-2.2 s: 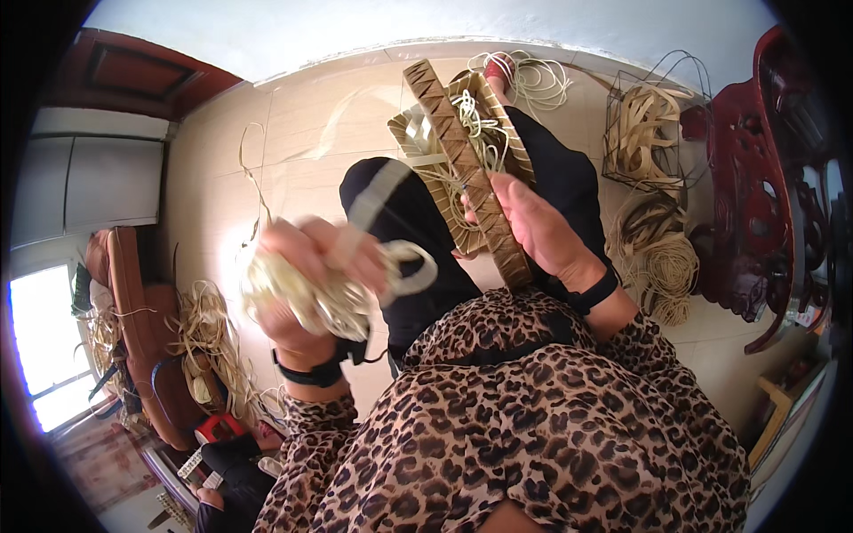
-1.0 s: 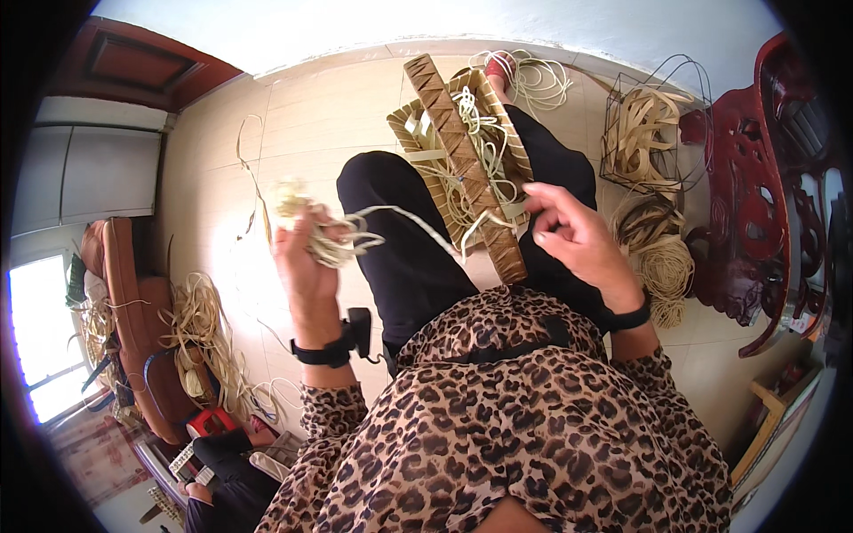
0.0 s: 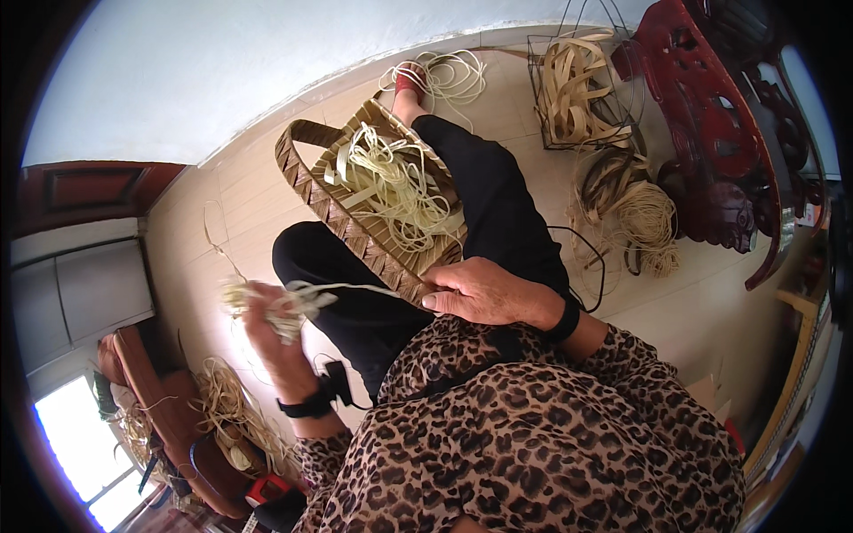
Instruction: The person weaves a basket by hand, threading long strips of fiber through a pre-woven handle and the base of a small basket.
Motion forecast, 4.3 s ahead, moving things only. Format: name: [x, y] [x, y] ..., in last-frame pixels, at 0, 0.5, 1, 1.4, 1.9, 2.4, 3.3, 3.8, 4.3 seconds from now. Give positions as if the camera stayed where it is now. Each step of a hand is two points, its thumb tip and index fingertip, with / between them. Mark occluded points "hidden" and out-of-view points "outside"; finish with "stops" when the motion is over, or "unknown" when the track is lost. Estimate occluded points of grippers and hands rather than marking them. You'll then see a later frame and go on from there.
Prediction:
woven basket with brown wrapped handle: [386, 193] [380, 202] [382, 202] [378, 202] [379, 201] [361, 159] [356, 161] [367, 165] [368, 167]
coiled bundle of cream cord: [277, 306] [227, 219] [373, 149] stops
black wire basket frame holding tan strips: [578, 91] [578, 91] [578, 91] [578, 91] [578, 91] [578, 91] [577, 104] [575, 115] [561, 120]
left hand: [261, 283]/[262, 273] [213, 201]/[221, 193] [308, 197]/[325, 179] [317, 207]/[342, 187] [318, 196]/[327, 187] [306, 160]/[313, 157] [273, 170]/[256, 160] [303, 200]/[276, 184] [280, 223]/[279, 210]
right hand: [436, 294]/[438, 280] [442, 310]/[444, 290] [327, 324]/[320, 317] [401, 271]/[391, 231] [411, 281]/[407, 258] [555, 156]/[553, 145] [618, 101]/[621, 103] [648, 105]/[648, 123] [610, 108]/[612, 129]

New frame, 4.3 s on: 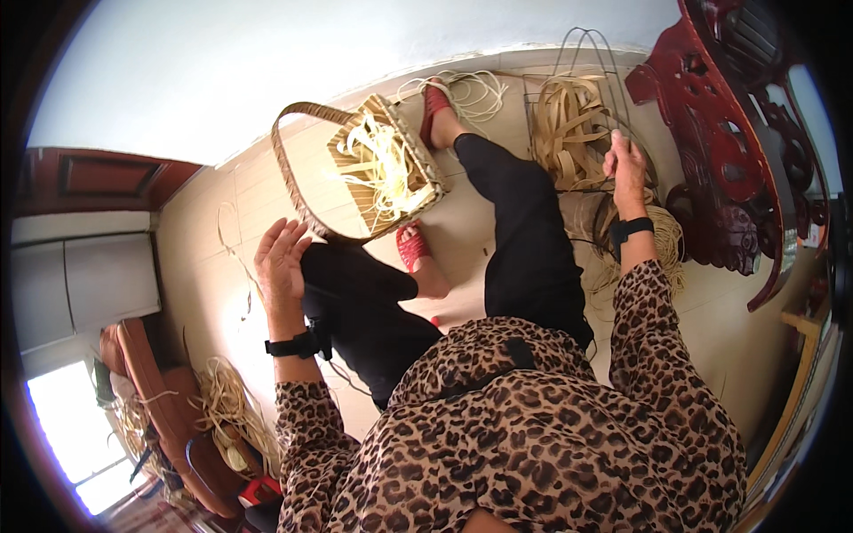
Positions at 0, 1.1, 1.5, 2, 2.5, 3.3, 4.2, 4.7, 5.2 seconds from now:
woven basket with brown wrapped handle: [381, 165] [395, 160] [393, 158] [399, 157] [399, 157] [400, 156] [435, 237] [439, 244] [434, 260]
left hand: [292, 218]/[290, 205] [385, 175]/[387, 166] [381, 179]/[379, 169] [384, 197]/[379, 182] [351, 201]/[347, 181] [387, 179]/[394, 167] [359, 151]/[389, 124] [432, 269]/[428, 269] [423, 293]/[420, 296]
right hand: [620, 118]/[621, 139] [615, 107]/[612, 126] [617, 104]/[613, 123] [616, 109]/[610, 124] [625, 115]/[619, 129] [627, 118]/[645, 116] [473, 257]/[480, 246] [469, 263]/[488, 260] [555, 102]/[544, 99]

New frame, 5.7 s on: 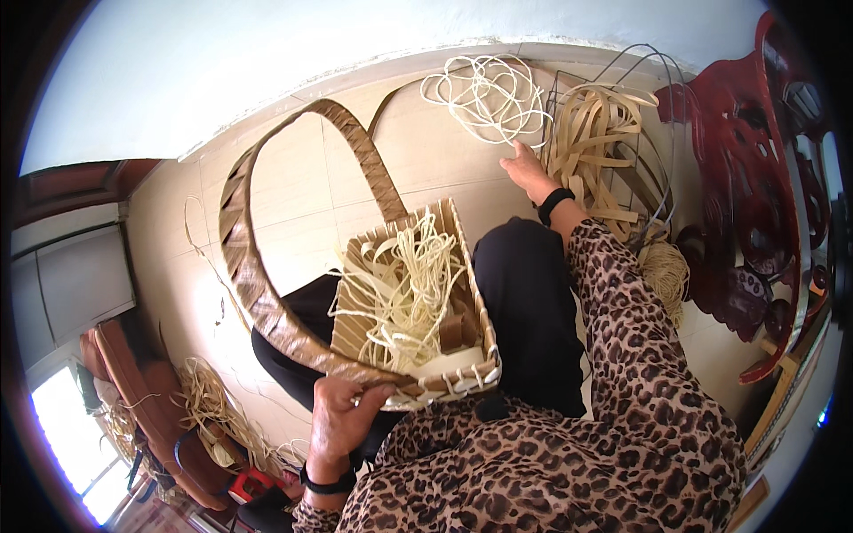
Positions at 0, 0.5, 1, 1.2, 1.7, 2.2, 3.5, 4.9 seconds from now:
woven basket with brown wrapped handle: [407, 300] [406, 309] [405, 298] [400, 294] [400, 294] [400, 294] [400, 294] [391, 279]
coiled bundle of cream cord: [421, 277] [421, 277] [421, 277] [421, 277] [421, 277] [421, 277] [421, 277] [434, 214]
long loose cream cord: [488, 99] [491, 105] [533, 129] outside [520, 444] [464, 361] [483, 230] [474, 149]
left hand: [399, 378]/[401, 370] [399, 401]/[399, 383] [347, 335]/[352, 325] [346, 354]/[349, 314] [188, 365]/[166, 320] [211, 346]/[221, 337] [372, 280]/[347, 237] [366, 332]/[375, 304]
right hand: [506, 148]/[520, 128] [513, 176]/[516, 160] [750, 170]/[737, 153] [576, 299]/[537, 290] [678, 202]/[670, 198] [719, 203]/[713, 201] [440, 159]/[440, 160] [447, 184]/[453, 201]

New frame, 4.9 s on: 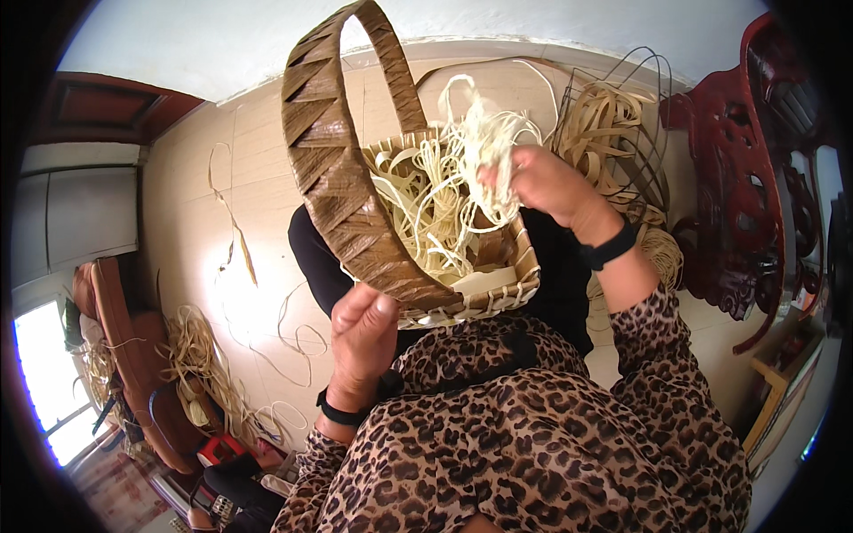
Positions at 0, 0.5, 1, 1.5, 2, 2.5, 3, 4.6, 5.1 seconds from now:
woven basket with brown wrapped handle: [433, 224] [428, 216] [433, 221] [429, 220] [429, 219] [448, 218] [441, 198] [353, 155] [432, 178]
coiled bundle of cream cord: [490, 157] [420, 225] [397, 224] [398, 228] [404, 209] [445, 191] [416, 160] stops
long loose cream cord: [530, 129] [530, 129] [530, 129] [530, 129] [530, 129] [530, 129] [530, 129] hidden [661, 171]
left hand: [389, 289]/[401, 263] [384, 215]/[404, 209] [362, 220]/[371, 221] [351, 223]/[366, 225] [378, 221]/[389, 202] [298, 166]/[362, 130] [267, 195]/[328, 191] [300, 164]/[338, 166] [408, 290]/[431, 275]
right hand: [489, 155]/[491, 174] [454, 242]/[439, 229] [590, 142]/[577, 151] [592, 151]/[572, 164] [585, 163]/[567, 173] [509, 182]/[505, 185] [545, 166]/[541, 151] unknown

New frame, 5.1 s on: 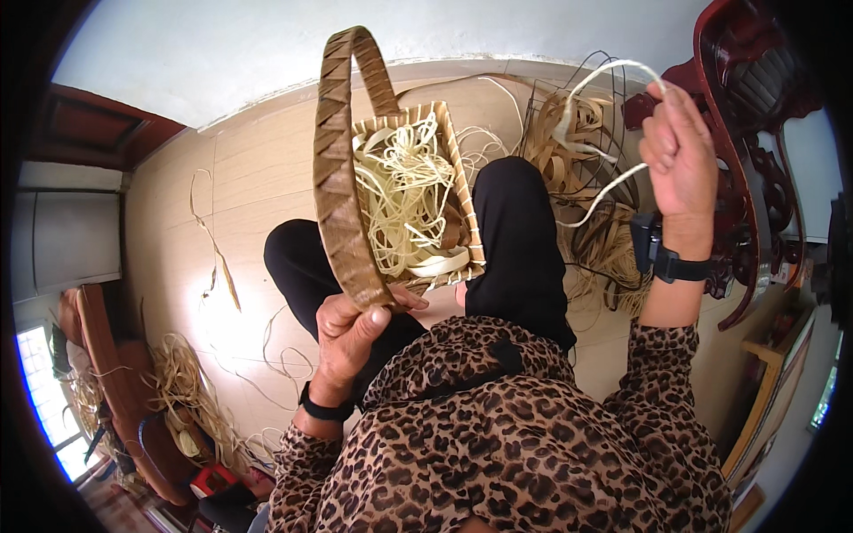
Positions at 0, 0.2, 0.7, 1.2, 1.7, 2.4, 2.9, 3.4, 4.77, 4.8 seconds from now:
woven basket with brown wrapped handle: [407, 197] [406, 206] [413, 218] [414, 199] [417, 204] [408, 200] [410, 203] [417, 196] [404, 205] [403, 206]
long loose cream cord: [620, 173] [605, 95] [443, 166] [534, 264] [439, 226] [442, 220] [456, 278] [428, 272] [429, 298] [429, 299]
left hand: [390, 305]/[410, 290] [421, 334]/[435, 316] [452, 351]/[468, 329] [392, 226]/[397, 191] [423, 218]/[439, 218] [449, 232]/[460, 257] [425, 233]/[446, 247] [413, 207]/[427, 218] [306, 271]/[335, 289] [305, 274]/[333, 292]
right hand: [679, 91]/[654, 74] [643, 108]/[625, 105] [420, 177]/[416, 182] [454, 214]/[441, 253] [450, 197]/[456, 227] [459, 138]/[448, 152] [450, 203]/[449, 218] [440, 283]/[446, 293] [488, 255]/[490, 256] [492, 252]/[492, 252]

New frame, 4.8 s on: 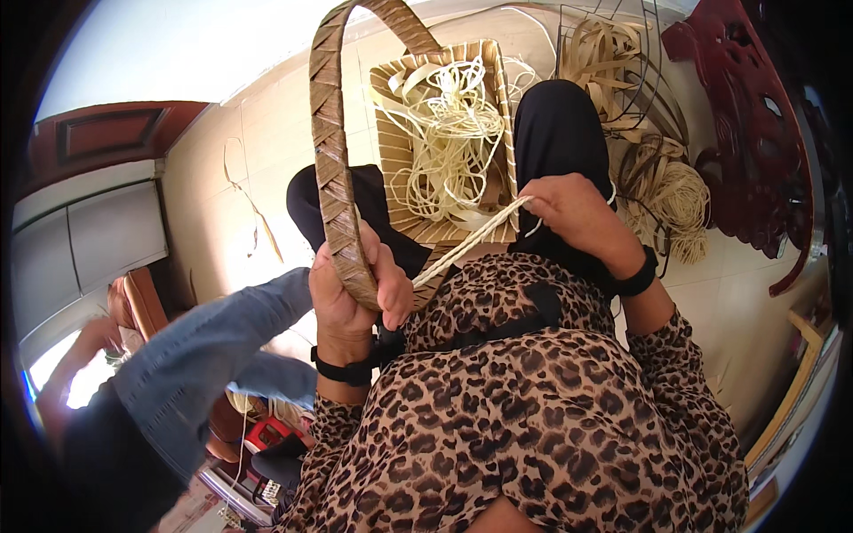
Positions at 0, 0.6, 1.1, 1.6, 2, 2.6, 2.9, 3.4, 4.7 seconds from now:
woven basket with brown wrapped handle: [437, 147] [428, 145] [411, 157] [407, 160] [406, 160] [393, 165] [409, 158] [420, 152] [421, 155]
long loose cream cord: [473, 240] [504, 221] [509, 226] [545, 219] [585, 212] [495, 195] [433, 206] [453, 115] [419, 112]
left hand: [342, 224]/[372, 239] [315, 252]/[349, 253] [342, 257]/[367, 259] [327, 257]/[360, 252] [373, 241]/[402, 238] [401, 247]/[408, 237] [419, 210]/[426, 196] [417, 170]/[426, 167] [412, 113]/[427, 121]
right hand: [536, 190]/[537, 190] [613, 150]/[609, 145] [612, 148]/[609, 136] [709, 129]/[694, 116] [790, 145]/[783, 127] [657, 84]/[641, 46] [458, 173]/[453, 168] [505, 32]/[498, 57] [423, 58]/[427, 74]

